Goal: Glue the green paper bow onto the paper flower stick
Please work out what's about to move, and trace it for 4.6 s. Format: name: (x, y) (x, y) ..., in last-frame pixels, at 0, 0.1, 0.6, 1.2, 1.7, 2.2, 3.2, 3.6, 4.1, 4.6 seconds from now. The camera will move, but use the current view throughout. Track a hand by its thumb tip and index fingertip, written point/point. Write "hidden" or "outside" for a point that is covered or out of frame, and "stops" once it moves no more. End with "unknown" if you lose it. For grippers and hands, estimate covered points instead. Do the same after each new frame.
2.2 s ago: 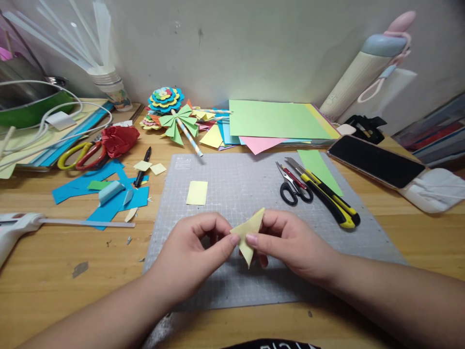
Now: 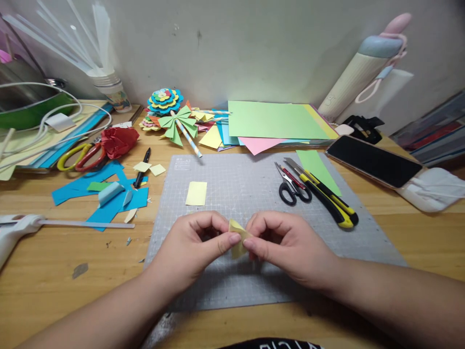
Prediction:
pale yellow creased origami paper: (239, 238) (239, 237) (239, 239) (240, 244) (243, 234) (250, 251) (240, 250) (240, 250) (244, 239) (244, 245)
left hand: (242, 235)/(230, 242) (242, 236)/(230, 242) (237, 232)/(229, 236) (229, 224)/(223, 228) (228, 231)/(233, 215) (234, 237)/(245, 239) (240, 234)/(236, 242) (241, 234)/(237, 243) (244, 236)/(237, 241) (243, 239)/(239, 249)
right hand: (241, 244)/(253, 249) (241, 244)/(253, 250) (242, 248)/(258, 257) (244, 251)/(259, 259) (247, 227)/(259, 240) (244, 235)/(245, 249) (237, 250)/(248, 253) (236, 252)/(248, 254) (243, 233)/(253, 244) (241, 236)/(251, 244)

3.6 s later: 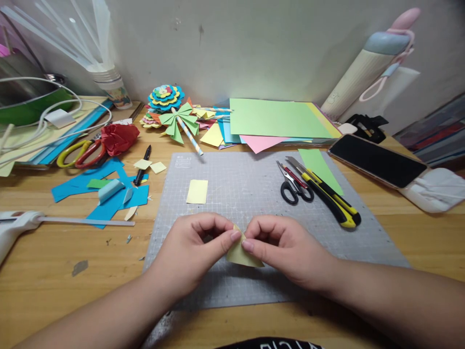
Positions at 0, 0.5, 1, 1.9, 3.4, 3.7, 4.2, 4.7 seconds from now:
pale yellow creased origami paper: (242, 249) (246, 238) (246, 244) (248, 253) (240, 240) (231, 227) (235, 224) (233, 220)
left hand: (242, 233)/(238, 242) (246, 235)/(239, 240) (245, 238)/(241, 248) (247, 245)/(243, 257) (239, 231)/(227, 245) (230, 220)/(218, 235) (224, 220)/(225, 212) (235, 225)/(217, 238)
right hand: (238, 251)/(250, 253) (245, 232)/(255, 243) (243, 235)/(253, 243) (244, 241)/(253, 240) (238, 241)/(243, 255) (240, 239)/(251, 253) (252, 230)/(266, 244) (257, 204)/(262, 227)

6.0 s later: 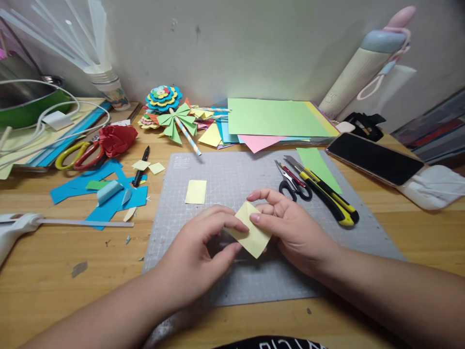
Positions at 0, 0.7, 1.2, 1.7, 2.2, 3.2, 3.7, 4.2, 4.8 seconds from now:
pale yellow creased origami paper: (250, 230) (242, 217) (241, 223) (241, 224) (237, 234) (246, 231) (248, 236) (248, 235) (249, 239)
left hand: (237, 244)/(250, 236) (240, 239)/(238, 243) (243, 235)/(228, 238) (243, 236)/(228, 238) (242, 238)/(227, 211) (243, 238)/(235, 249) (244, 241)/(230, 256) (240, 237)/(237, 254) (240, 237)/(232, 254)
right hand: (249, 214)/(250, 201) (246, 220)/(242, 221) (243, 230)/(242, 235) (243, 233)/(242, 235) (237, 245)/(240, 252) (240, 248)/(244, 244) (240, 245)/(253, 248) (241, 246)/(242, 243) (243, 246)/(242, 246)

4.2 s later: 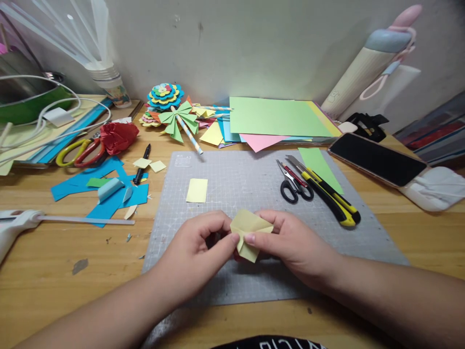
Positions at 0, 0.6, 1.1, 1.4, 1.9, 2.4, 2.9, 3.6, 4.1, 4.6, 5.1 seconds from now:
pale yellow creased origami paper: (250, 234) (251, 238) (249, 245) (232, 238) (236, 239) (235, 226) (239, 241) (245, 234) (248, 236) (251, 252) (243, 240)
left hand: (242, 236)/(239, 253) (242, 236)/(234, 253) (243, 239)/(234, 248) (226, 227)/(224, 234) (241, 231)/(230, 238) (236, 221)/(227, 231) (241, 233)/(239, 237) (243, 231)/(239, 233) (246, 238)/(241, 240) (247, 248)/(239, 257) (242, 237)/(234, 231)
right hand: (243, 245)/(244, 242) (245, 245)/(244, 245) (243, 247)/(243, 253) (259, 219)/(251, 212) (249, 246)/(245, 251) (249, 231)/(244, 239) (248, 235)/(251, 245) (240, 240)/(242, 243) (237, 246)/(250, 246) (243, 244)/(252, 254) (243, 234)/(254, 248)

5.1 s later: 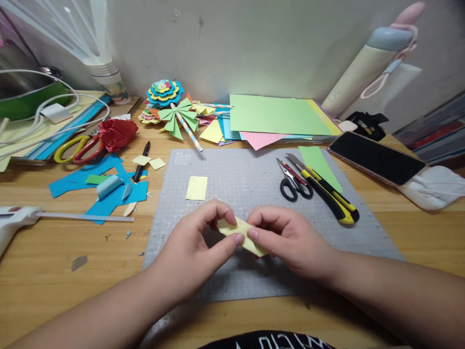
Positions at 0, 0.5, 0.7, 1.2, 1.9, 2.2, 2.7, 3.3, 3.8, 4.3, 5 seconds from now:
pale yellow creased origami paper: (243, 237) (243, 237) (243, 238) (243, 239) (238, 249) (241, 233) (243, 237) (243, 241) (243, 242) (244, 237) (246, 230)
left hand: (241, 233)/(233, 228) (242, 232)/(230, 239) (242, 232)/(231, 240) (243, 233)/(231, 241) (246, 241)/(235, 223) (249, 238)/(239, 224) (245, 241)/(229, 247) (241, 237)/(225, 239) (238, 230)/(230, 239) (231, 216)/(229, 240) (240, 229)/(230, 248)
right hand: (243, 231)/(253, 244) (244, 234)/(254, 248) (244, 234)/(254, 249) (244, 237)/(255, 250) (240, 248)/(255, 258) (246, 232)/(254, 246) (247, 239)/(256, 251) (246, 240)/(257, 248) (247, 242)/(258, 248) (247, 236)/(259, 245) (249, 234)/(259, 244)

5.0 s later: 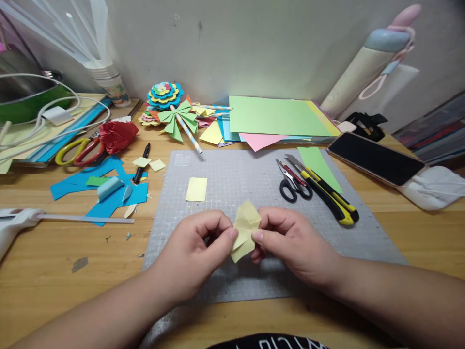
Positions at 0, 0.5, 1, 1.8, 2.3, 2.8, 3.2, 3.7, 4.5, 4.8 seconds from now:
pale yellow creased origami paper: (246, 232) (248, 227) (243, 251) (229, 228) (229, 224) stops
left hand: (240, 230)/(229, 249) (243, 241)/(231, 258) (248, 243)/(241, 254) (238, 225)/(230, 237) (225, 237)/(234, 235) (221, 259)/(231, 240) (219, 259)/(232, 241) (220, 258)/(235, 235) (222, 258)/(236, 239) (224, 249)/(233, 241)
right hand: (248, 235)/(259, 246) (250, 229)/(259, 239) (244, 250)/(258, 251) (254, 241)/(243, 245) (244, 235)/(243, 240) (245, 227)/(243, 234) (242, 221)/(242, 228) (244, 219)/(245, 225) (243, 219)/(245, 226) (246, 227)/(244, 226)

